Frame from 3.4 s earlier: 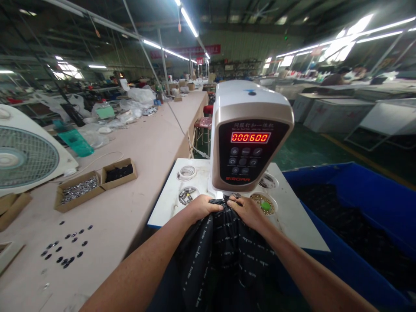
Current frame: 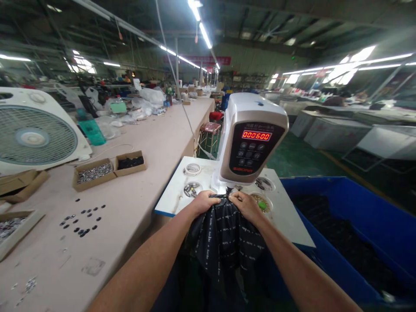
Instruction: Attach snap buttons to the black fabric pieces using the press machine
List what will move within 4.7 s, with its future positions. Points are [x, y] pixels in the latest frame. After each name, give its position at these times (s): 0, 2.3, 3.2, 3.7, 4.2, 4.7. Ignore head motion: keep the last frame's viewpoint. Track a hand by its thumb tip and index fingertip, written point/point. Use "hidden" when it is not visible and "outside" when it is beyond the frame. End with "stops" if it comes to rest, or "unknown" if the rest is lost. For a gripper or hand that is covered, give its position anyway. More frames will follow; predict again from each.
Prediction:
left hand: [221, 201]/[218, 201] outside unknown

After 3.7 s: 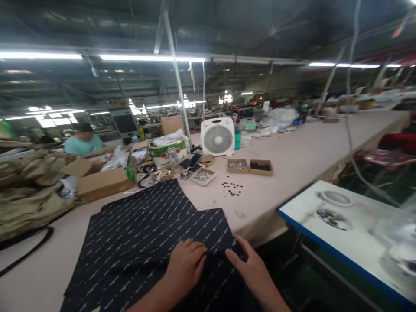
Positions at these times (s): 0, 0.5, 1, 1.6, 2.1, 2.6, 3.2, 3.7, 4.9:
black printed fabric piece: [159, 256] [185, 276] [187, 264] [183, 260] [206, 249] [193, 246] [204, 257] [205, 267] [210, 285]
black snap button: hidden hidden hidden hidden hidden [241, 192] [240, 194] [221, 243] [217, 267]
left hand: [202, 256]/[207, 252] [174, 233]/[173, 222] [190, 230]/[194, 227] [197, 246]/[200, 248] [206, 260]/[211, 254] [208, 260]/[213, 256] [205, 252]/[210, 255] [206, 260]/[211, 262] [203, 280]/[215, 278]
right hand: [229, 249]/[232, 238] [240, 252]/[245, 237] [205, 237]/[202, 241] [212, 239]/[213, 243] [231, 220]/[228, 220] [241, 195]/[240, 197] [242, 194]/[240, 196] [223, 243]/[224, 243] [227, 280]/[216, 263]

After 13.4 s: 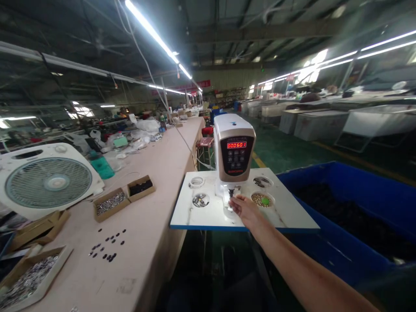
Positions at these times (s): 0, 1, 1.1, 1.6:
black printed fabric piece: hidden [232, 299] [215, 309] outside
right hand: [229, 197]/[237, 197] [230, 229]/[228, 213] [229, 276]/[219, 236] [237, 265]/[225, 246]

